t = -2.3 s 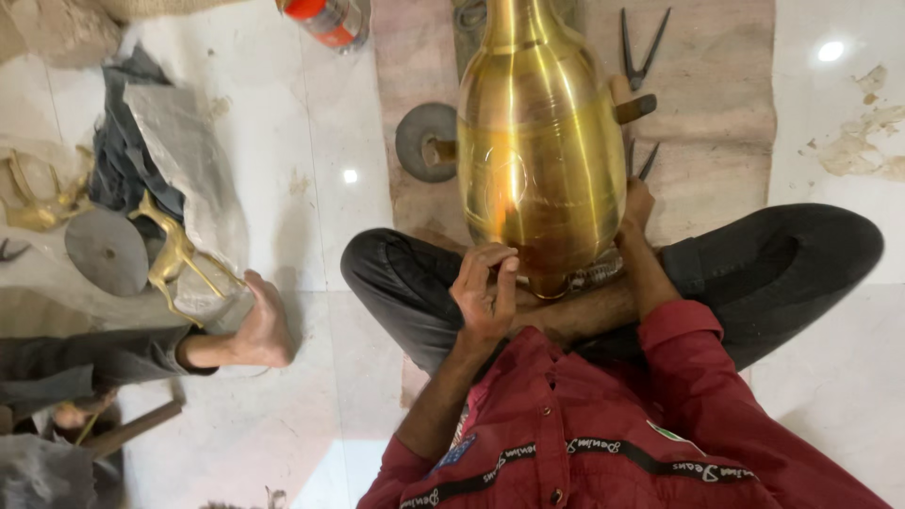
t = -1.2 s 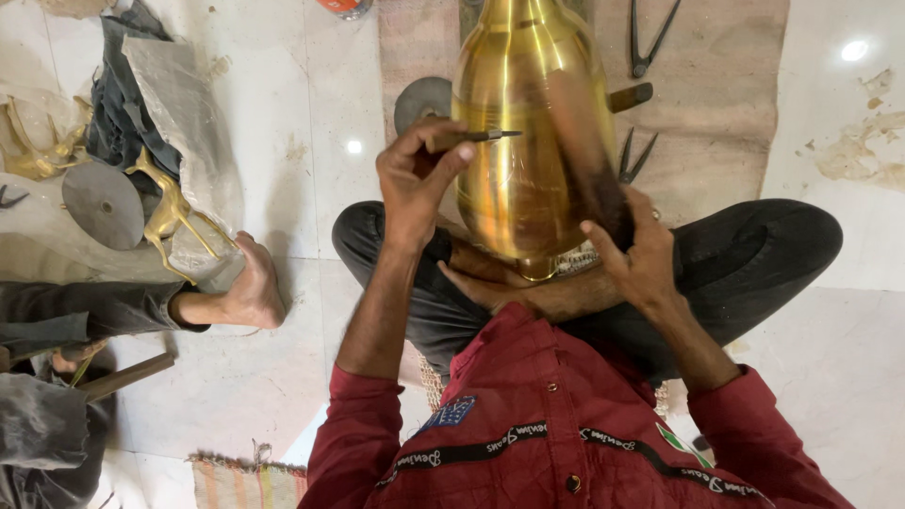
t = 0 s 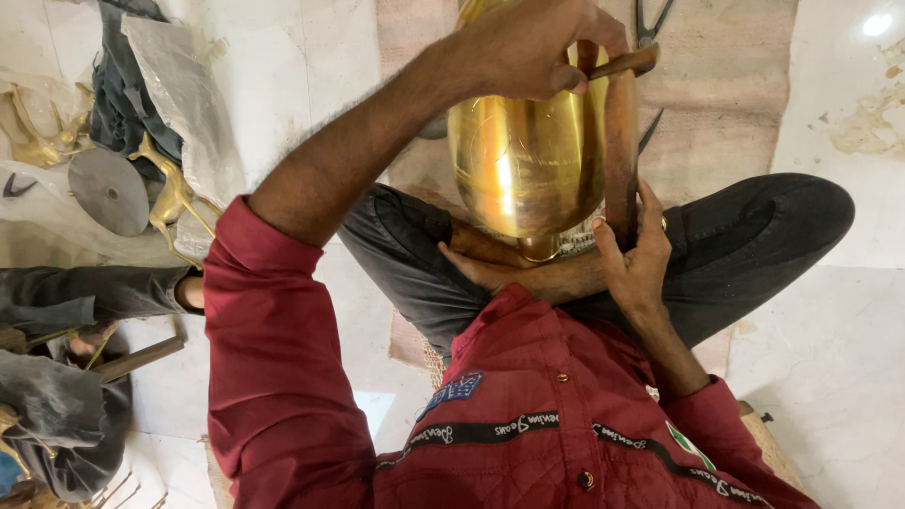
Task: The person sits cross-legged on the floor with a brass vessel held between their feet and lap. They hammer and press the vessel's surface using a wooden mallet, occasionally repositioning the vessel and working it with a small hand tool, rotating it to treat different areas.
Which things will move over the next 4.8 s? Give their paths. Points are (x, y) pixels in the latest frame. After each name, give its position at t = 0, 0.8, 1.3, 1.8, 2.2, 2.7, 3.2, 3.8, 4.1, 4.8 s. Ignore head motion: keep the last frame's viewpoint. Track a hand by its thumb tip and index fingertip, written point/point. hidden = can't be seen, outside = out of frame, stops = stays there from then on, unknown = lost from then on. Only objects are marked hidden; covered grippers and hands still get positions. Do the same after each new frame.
flat wooden mallet: (621, 148) (618, 157) (682, 155) (686, 154) (699, 138) (707, 139) (697, 143) (721, 145) (693, 139) (709, 128)
small metal chisel: (622, 64) (623, 88) (626, 88) (629, 86) (642, 72) (636, 71) (634, 73) (635, 86) (640, 80) (651, 66)
left hand: (583, 81)/(614, 55) (585, 102)/(618, 75) (588, 101)/(618, 73) (594, 101)/(619, 80) (604, 86)/(629, 65) (606, 80)/(630, 55) (599, 85)/(624, 57) (604, 96)/(628, 81) (603, 90)/(636, 66) (615, 82)/(645, 58)
right hand: (599, 220)/(635, 178) (609, 220)/(643, 176) (645, 210)/(690, 169) (648, 210)/(692, 171) (672, 205)/(716, 172) (671, 204)/(708, 176) (668, 200)/(698, 184) (656, 209)/(715, 179) (661, 200)/(712, 164) (672, 189)/(726, 152)

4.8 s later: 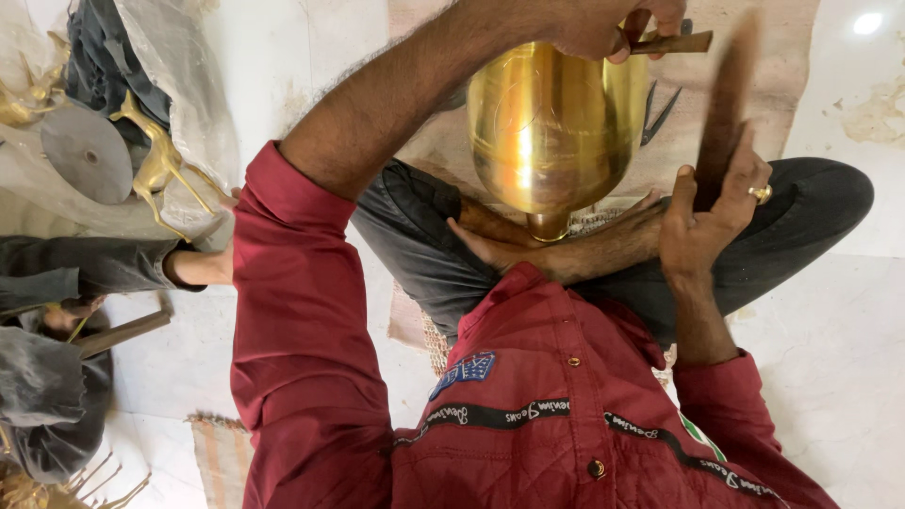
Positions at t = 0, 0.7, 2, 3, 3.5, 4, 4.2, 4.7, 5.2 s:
flat wooden mallet: (725, 110) (745, 102) (740, 65) (757, 37) (769, 33) (793, 36) (775, 25) (776, 22) (805, 24)
small metal chisel: (670, 44) (668, 36) (667, 17) (634, 11) (635, 13) (628, 10) (626, 10) hidden hidden
left hand: (632, 60)/(664, 35) (637, 52)/(653, 27) (624, 42)/(619, 32) (614, 21)/(614, 29) (612, 20)/(614, 30) (608, 19)/(611, 23) (612, 22)/(615, 15) (604, 22)/(614, 12) (595, 28)/(592, 13)
right hand: (683, 173)/(742, 135) (694, 164)/(758, 119) (732, 129)/(794, 79) (754, 98)/(789, 29) (771, 80)/(805, 19) (762, 73)/(808, 10) (774, 65)/(799, 5) (764, 55)/outside (778, 53)/outside

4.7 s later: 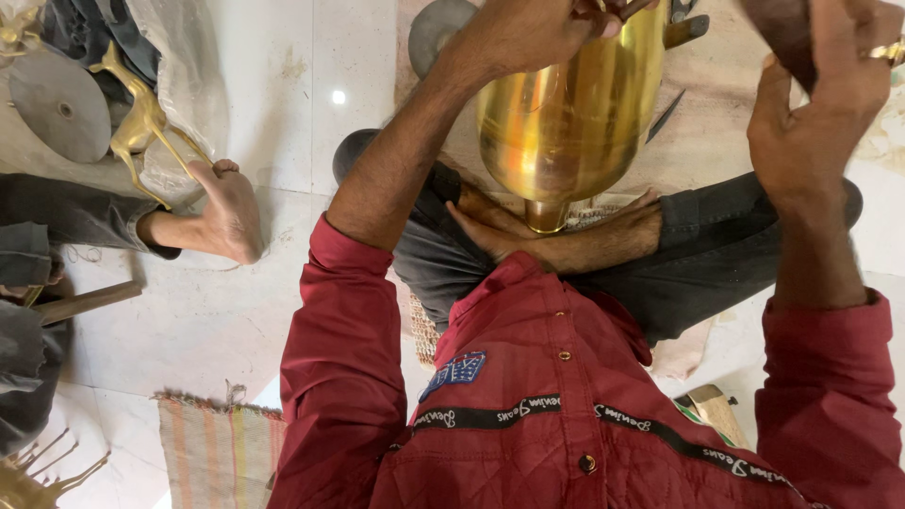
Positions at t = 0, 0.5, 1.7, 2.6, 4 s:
flat wooden mallet: (785, 28) (811, 33) (811, 16) hidden outside
left hand: (616, 16)/(626, 7) (606, 21)/(605, 6) (595, 19)/(590, 6) (586, 23)/(580, 5) (586, 37)/outside
right hand: (769, 61)/outside (782, 61)/(800, 5) (789, 34)/(776, 35) (783, 31)/(772, 34) outside

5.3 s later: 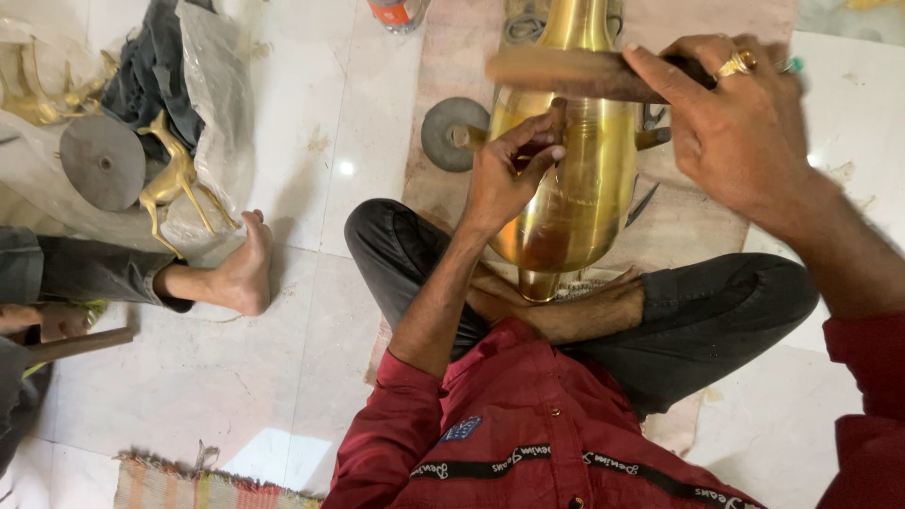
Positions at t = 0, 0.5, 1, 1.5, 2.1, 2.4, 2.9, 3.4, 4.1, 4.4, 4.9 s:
flat wooden mallet: (608, 75) (590, 83) (582, 85) (579, 79) (619, 96) (614, 95) (605, 96) (597, 102) (605, 111) (618, 116) (630, 115)
small metal chisel: (559, 120) (545, 127) (538, 132) (535, 131) (535, 145) (527, 141) (524, 144) (524, 149) (530, 161) (521, 163) (530, 164)
left hand: (557, 154)/(553, 113) (549, 159)/(539, 123) (546, 162)/(537, 128) (544, 162)/(534, 128) (542, 167)/(529, 135) (543, 166)/(528, 135) (538, 167)/(525, 139) (540, 170)/(528, 145) (544, 182)/(530, 156) stops
right hand: (681, 102)/(641, 64) (661, 115)/(615, 68) (653, 112)/(606, 70) (647, 118)/(601, 71) (651, 116)/(597, 84) (652, 109)/(599, 76) (646, 118)/(594, 80) (641, 118)/(589, 89) (646, 132)/(590, 94) (646, 136)/(601, 103) (645, 133)/(595, 105)

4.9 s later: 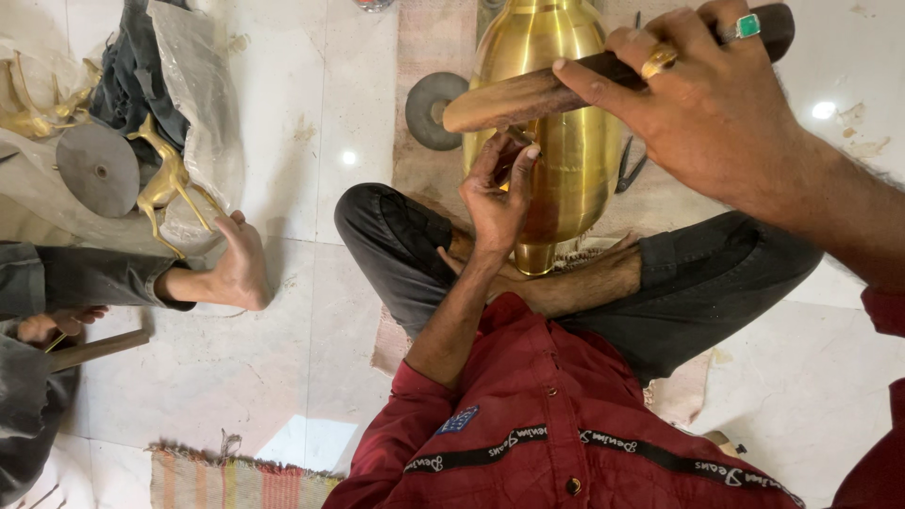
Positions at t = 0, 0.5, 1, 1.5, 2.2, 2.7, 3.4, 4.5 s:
flat wooden mallet: (611, 73) (613, 74) (614, 86) (605, 88) (610, 94) (598, 106) (594, 124) (630, 128)
left hand: (530, 152)/(517, 127) (531, 152)/(518, 129) (533, 158)/(515, 134) (533, 156)/(520, 138) (533, 161)/(519, 142) (536, 162)/(524, 143) (537, 166)/(524, 150) (538, 178)/(524, 164)
right hand: (629, 92)/(573, 67) (627, 89)/(573, 62) (626, 97)/(566, 78) (625, 106)/(568, 80) (617, 116)/(565, 91) (622, 119)/(564, 95) (614, 139)/(563, 110) (611, 163)/(566, 127)

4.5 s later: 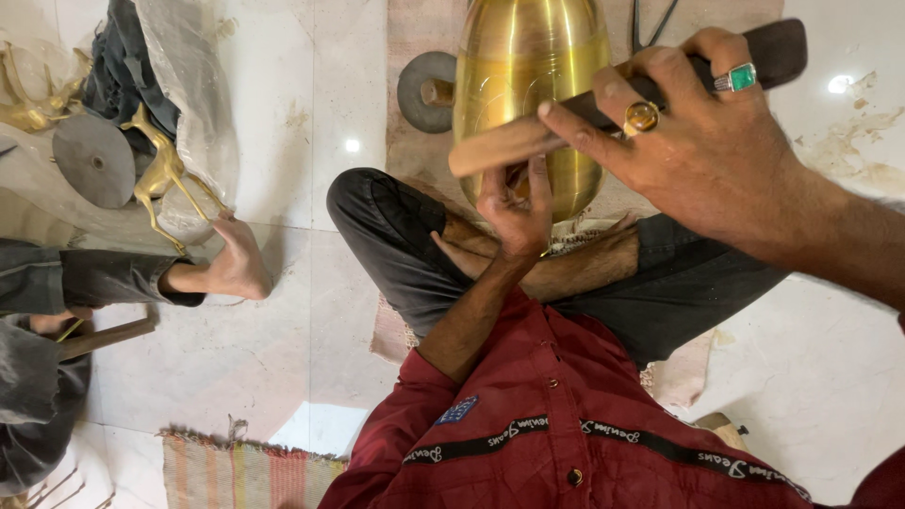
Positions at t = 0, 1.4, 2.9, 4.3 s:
flat wooden mallet: (622, 102) (619, 118) (602, 136) (635, 135)
left hand: (534, 159)/(520, 145) (537, 166)/(525, 162) (544, 173)/(526, 153) (563, 174)/(545, 155)
right hand: (603, 139)/(556, 103) (619, 145)/(562, 129) (609, 160)/(556, 142) (631, 160)/(575, 148)

